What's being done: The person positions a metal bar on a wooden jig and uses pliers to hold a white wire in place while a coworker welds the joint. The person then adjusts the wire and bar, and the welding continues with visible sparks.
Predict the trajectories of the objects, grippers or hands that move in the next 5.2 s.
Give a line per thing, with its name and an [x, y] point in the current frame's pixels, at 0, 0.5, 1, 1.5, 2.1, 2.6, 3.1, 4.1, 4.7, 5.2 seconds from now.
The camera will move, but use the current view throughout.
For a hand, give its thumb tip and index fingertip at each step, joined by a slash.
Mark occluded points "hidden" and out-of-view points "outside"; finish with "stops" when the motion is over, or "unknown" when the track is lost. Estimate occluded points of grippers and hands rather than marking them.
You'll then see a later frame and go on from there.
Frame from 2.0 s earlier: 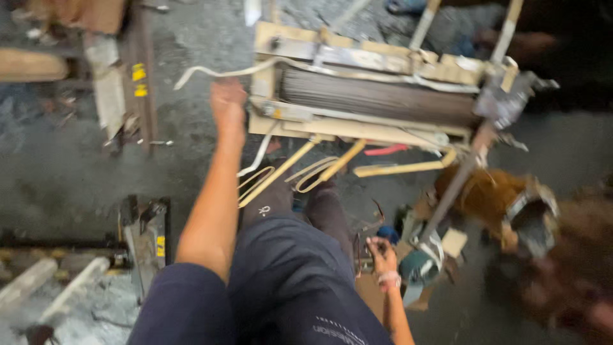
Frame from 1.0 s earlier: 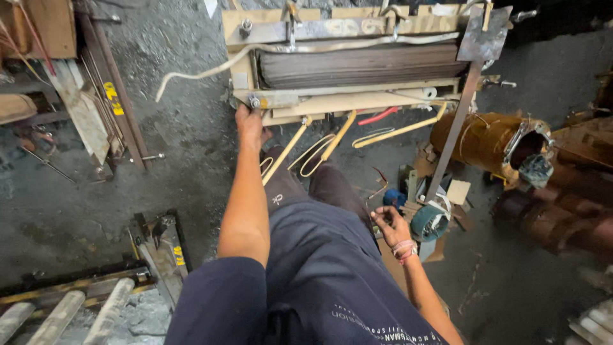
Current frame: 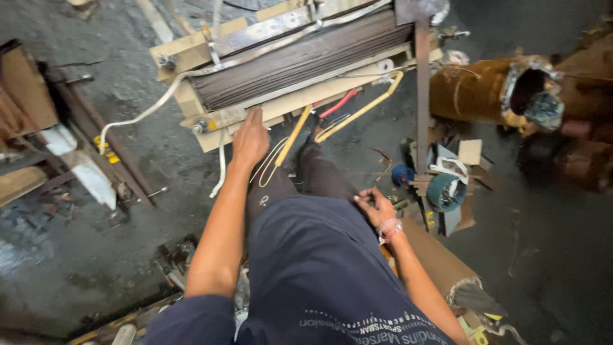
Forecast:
long flat white wire strip with a bent end: [263, 103] [263, 106] [257, 107] [239, 113] [229, 189] [235, 173] [276, 168] [356, 156] [378, 122] [382, 131]
left hand: [261, 126]/[257, 107] [260, 115]/[258, 116] [258, 133]/[255, 122] [225, 135]/[223, 134] [197, 219]/[193, 212] [213, 217]/[209, 198] [267, 183]/[267, 193] [425, 135]/[417, 157] [405, 119]/[391, 150] [413, 124]/[400, 162]
right hand: [355, 200]/[361, 196] [366, 208]/[373, 205] [379, 201]/[383, 199] [376, 191]/[381, 187] [325, 153]/[315, 149] [287, 111]/[273, 122] [421, 74]/[387, 80] [600, 5]/[524, 36] [592, 17]/[519, 59] outside/[552, 75]

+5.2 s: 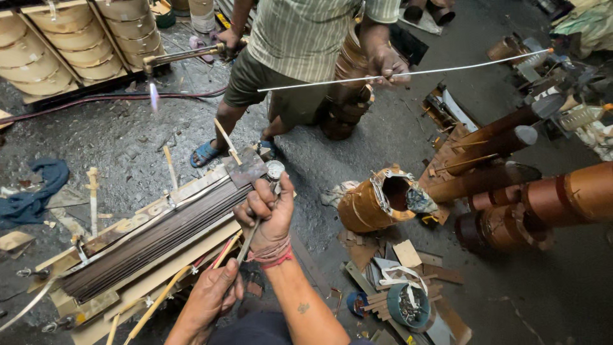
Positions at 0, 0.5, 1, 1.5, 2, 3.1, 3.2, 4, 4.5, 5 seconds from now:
long flat white wire strip with a bent end: [233, 273] [225, 294] [179, 319] [187, 303] [214, 276] [96, 309] [91, 305] [74, 286] [70, 282] [84, 272]
left hand: [232, 262]/[238, 296] [239, 257]/[247, 271] [176, 330]/[164, 327] outside outside [83, 315]/[81, 305] [83, 311]/[81, 301] [50, 306]/[62, 289] [49, 300]/[62, 283] [64, 288]/[76, 276]
right hand: [286, 173]/[275, 205] [287, 169]/[281, 197] [376, 147]/[365, 158] unknown

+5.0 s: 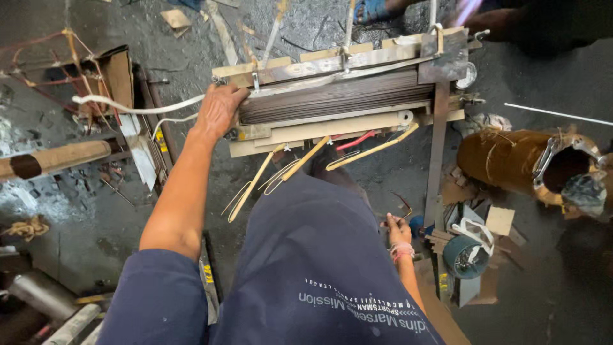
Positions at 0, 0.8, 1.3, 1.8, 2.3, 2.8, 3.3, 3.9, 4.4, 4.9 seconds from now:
long flat white wire strip with a bent end: [254, 94] [247, 93] [246, 93] [244, 85] stops
left hand: [238, 101]/[247, 94] [239, 96]/[235, 92] [239, 93]/[232, 90] [236, 83]/[227, 79] [232, 86]/[222, 85] stops
right hand: [389, 210]/[387, 214] [381, 209]/[381, 213] [377, 211]/[376, 215] [389, 217]/[388, 221] [412, 212]/[432, 219] [417, 206]/[436, 213] stops

